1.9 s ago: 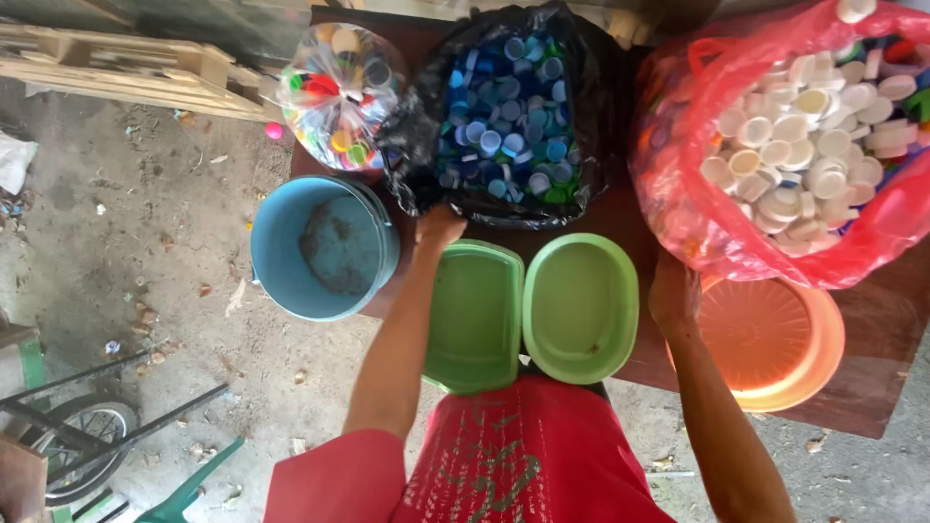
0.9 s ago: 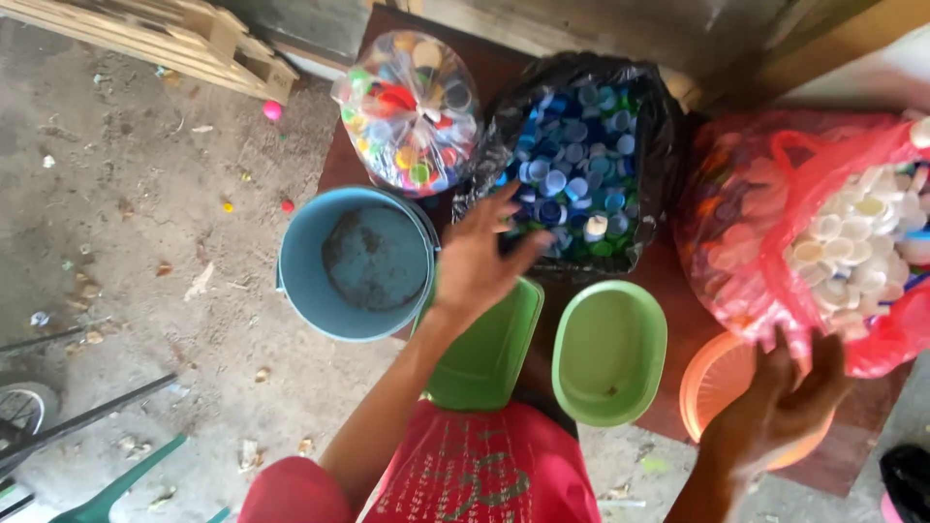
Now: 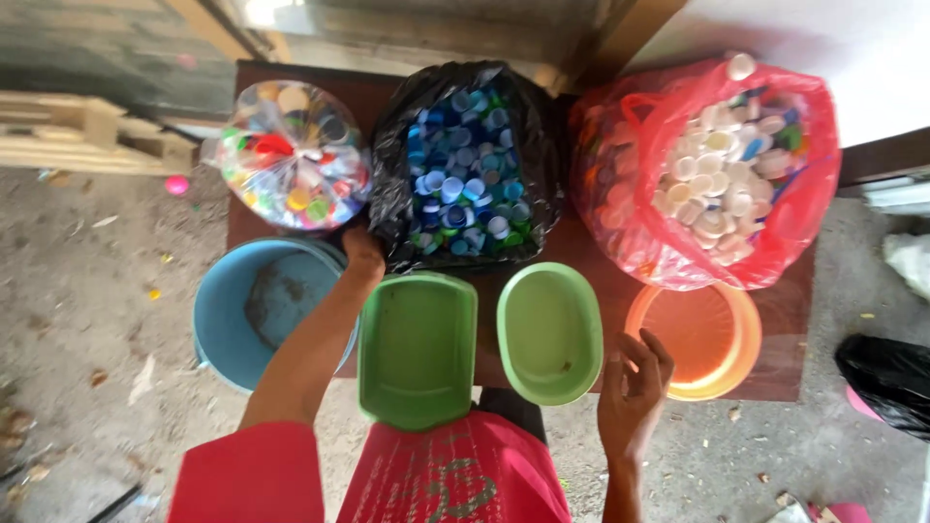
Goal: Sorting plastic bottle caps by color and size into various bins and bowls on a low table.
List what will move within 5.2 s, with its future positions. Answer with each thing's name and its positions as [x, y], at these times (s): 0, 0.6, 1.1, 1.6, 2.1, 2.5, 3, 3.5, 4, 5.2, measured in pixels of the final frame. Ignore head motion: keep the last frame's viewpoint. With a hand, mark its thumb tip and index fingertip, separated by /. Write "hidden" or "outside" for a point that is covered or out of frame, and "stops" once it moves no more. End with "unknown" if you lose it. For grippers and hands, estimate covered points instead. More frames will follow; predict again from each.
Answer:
red plastic bag of caps: [705, 171] [705, 171] [705, 171] [705, 171] [705, 171] [705, 171] [718, 177] [714, 173] [718, 172] [720, 183]
green rectangular tub: [417, 350] [417, 350] [417, 350] [432, 357] [465, 340] stops
light green oval bowl: [549, 333] [551, 338] [542, 348] [561, 342] [576, 334] stops
blue bottle cap: hidden [404, 251] [725, 164] [725, 164] [725, 164] [725, 164] hidden hidden hidden hidden
left hand: [372, 239]/[367, 223] [421, 267]/[414, 240] [696, 266]/[683, 198] [509, 367]/[491, 338] [544, 349]/[520, 322] [658, 291]/[610, 254] [678, 216]/[624, 191] [654, 213]/[640, 184] [645, 235]/[654, 211] [646, 249]/[661, 214]
right hand: [616, 356]/[623, 336] [598, 351]/[601, 332] [604, 374]/[607, 355] [621, 373]/[617, 368] [843, 69]/[843, 54] [815, 129]/[811, 116] [750, 136]/[762, 112] [724, 170]/[723, 135] [747, 169]/[737, 118] [711, 195]/[716, 167]

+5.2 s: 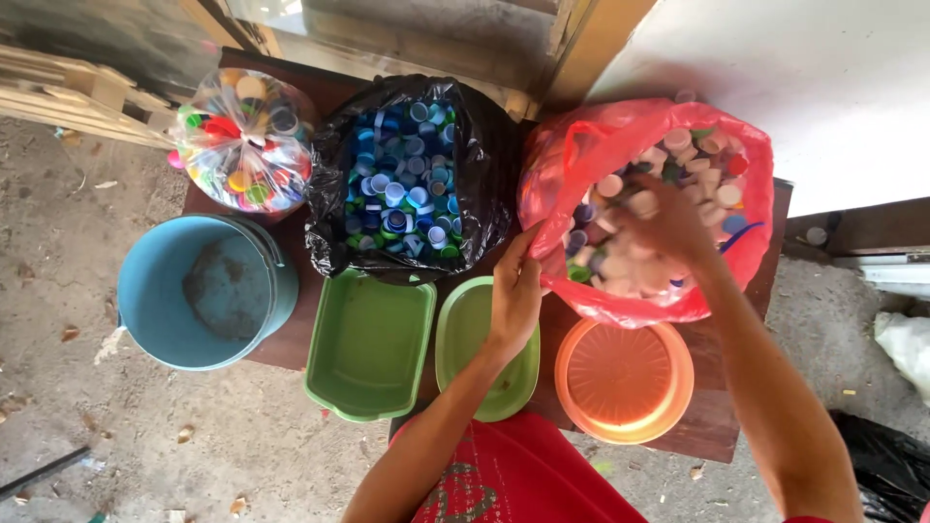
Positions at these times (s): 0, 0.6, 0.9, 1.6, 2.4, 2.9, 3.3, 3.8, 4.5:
red plastic bag of caps: [647, 211] [648, 215] [648, 212] [663, 218] [562, 192] stops
black plastic bag of caps: [410, 177] [410, 177] [410, 177] [410, 177] [400, 170] [415, 156] [383, 145] [405, 155] [343, 136]
left hand: [535, 260]/[551, 227] [526, 259]/[536, 221] [538, 250]/[549, 218] [539, 260]/[538, 218] [304, 219]/[301, 217] [314, 150]/[358, 151] [390, 249]/[348, 233] [394, 258]/[379, 261] [316, 234]/[326, 229]
right hand: [618, 218]/[627, 191] [658, 191]/[679, 152] [606, 205]/[631, 173] [659, 219]/[658, 171] [421, 181]/[458, 156] [427, 149]/[431, 158] [387, 155]/[406, 133] [400, 203]/[432, 177] [469, 220]/[476, 214]

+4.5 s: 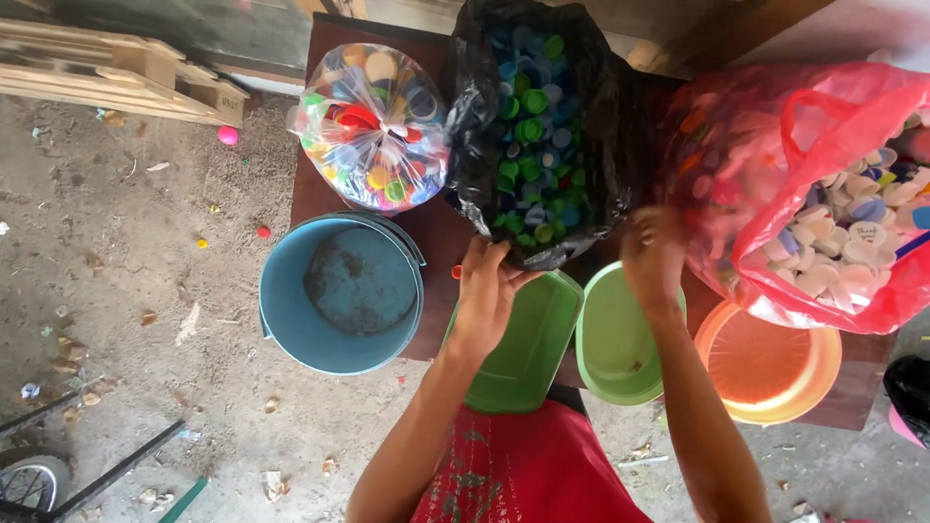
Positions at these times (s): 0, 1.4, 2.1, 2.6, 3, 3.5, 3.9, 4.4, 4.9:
black plastic bag of caps: [542, 134] [541, 132] [553, 149] [545, 164] [530, 157] [552, 163] [553, 155] stops
left hand: [502, 244]/[508, 236] [437, 213]/[436, 157] [469, 242]/[468, 185] [440, 269]/[446, 213] [432, 252]/[429, 200] [451, 217]/[464, 209] [472, 236]/[442, 200] [459, 202]/[468, 194] [458, 216]/[450, 200]
right hand: [639, 217]/[644, 210] [487, 150]/[482, 129] [514, 194]/[518, 149] [518, 110]/[543, 51] [504, 217]/[498, 171] [653, 220]/[654, 221] [661, 225]/[660, 210] [520, 88]/[484, 55] unknown

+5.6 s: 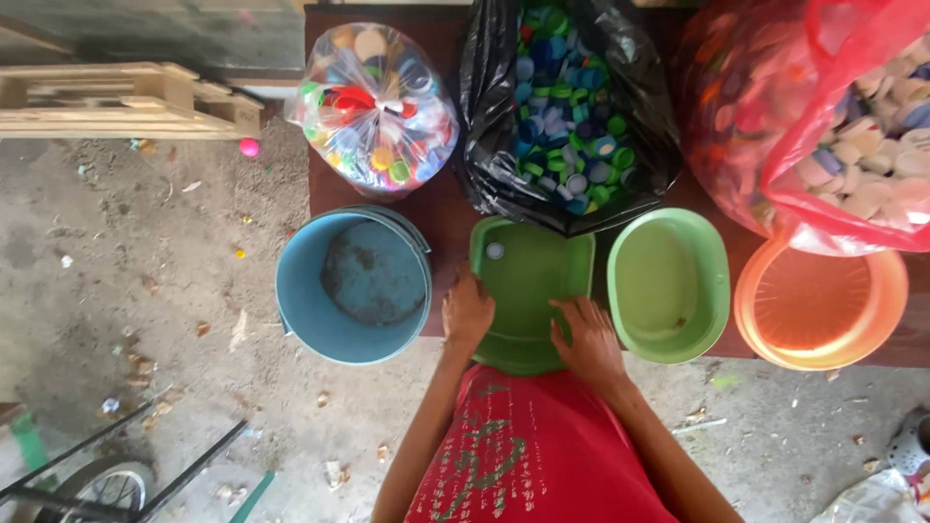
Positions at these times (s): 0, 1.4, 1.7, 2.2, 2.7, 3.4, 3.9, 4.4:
orange round bowl: [820, 298] [820, 298] [820, 298] [820, 298] [820, 298] [843, 311] [808, 305] [808, 305]
left hand: [482, 284]/[475, 273] [444, 296]/[413, 267] [453, 303]/[440, 273] [454, 303]/[440, 283] [508, 340]/[493, 319] [596, 372]/[599, 352] [647, 376]/[635, 354] [631, 372]/[622, 357]
right hand: [556, 321]/[557, 298] [592, 341]/[605, 318] [583, 346]/[590, 327] [616, 354]/[617, 322] [718, 353]/[740, 345] [805, 352]/[828, 328] outside outside

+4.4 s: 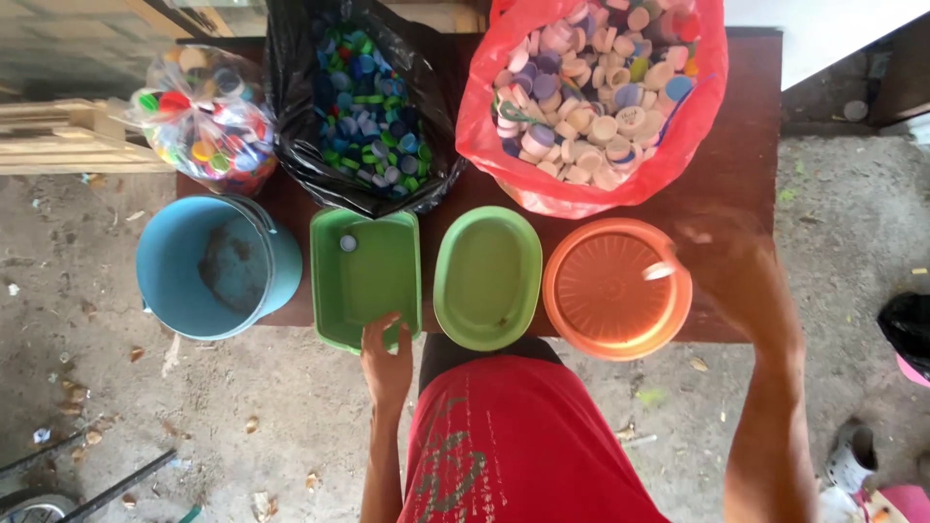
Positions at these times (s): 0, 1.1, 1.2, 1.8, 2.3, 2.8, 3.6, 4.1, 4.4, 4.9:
white bottle cap: [658, 270] [586, 272] stops
white bottle cap: hidden hidden hidden [595, 140] [617, 275] [605, 296] stops
white bottle cap: hidden hidden hidden hidden [535, 162] [581, 314] [592, 324] stops
large white bottle cap: hidden hidden hidden hidden hidden hidden hidden hidden [589, 180] [564, 239]
left hand: [402, 326]/[395, 313] [555, 229]/[554, 175] [557, 232]/[549, 193] [548, 154]/[548, 120] [562, 166]/[564, 148] [617, 303]/[605, 269] [585, 169]/[592, 144] [586, 182]/[597, 139] [591, 207]/[594, 157] [572, 253]/[580, 215]
right hand: [684, 235]/[692, 219] [647, 255]/[663, 227] [646, 222]/[658, 199] [595, 149]/[597, 121] [633, 274]/[632, 256] [691, 222]/[694, 209] [648, 154]/[653, 142] [603, 289]/[620, 259] [647, 251]/[657, 229] [573, 247]/[584, 228]

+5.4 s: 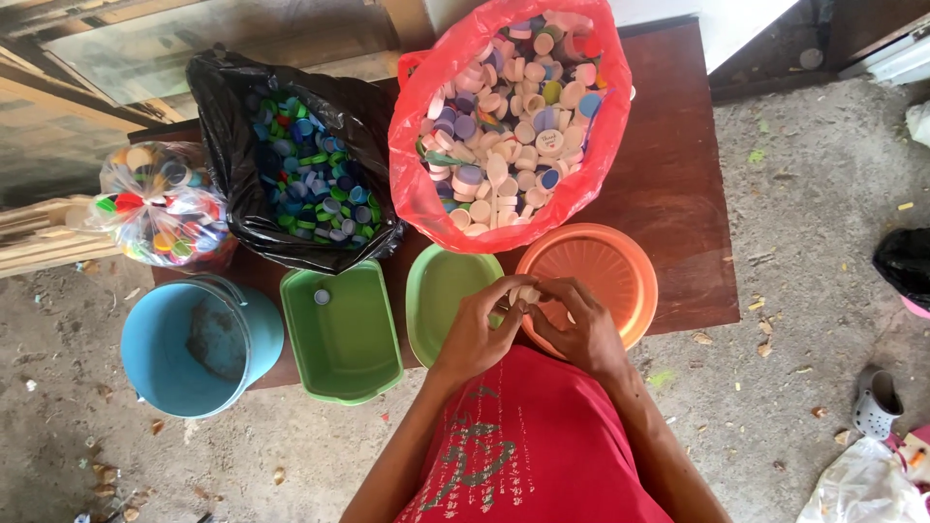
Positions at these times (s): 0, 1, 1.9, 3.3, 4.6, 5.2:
large white bottle cap: [523, 295] [565, 295] [580, 294] [575, 268] stops
left hand: [524, 303]/[534, 279] [569, 306]/[573, 280] [568, 321]/[573, 282] [542, 313]/[555, 282] [539, 319]/[534, 298] [469, 326]/[465, 313]
right hand: [532, 312]/[540, 284] [595, 308]/[603, 293] [591, 292]/[585, 284] [580, 283]/[560, 274] [586, 304]/[590, 278] [500, 184]/[499, 163]

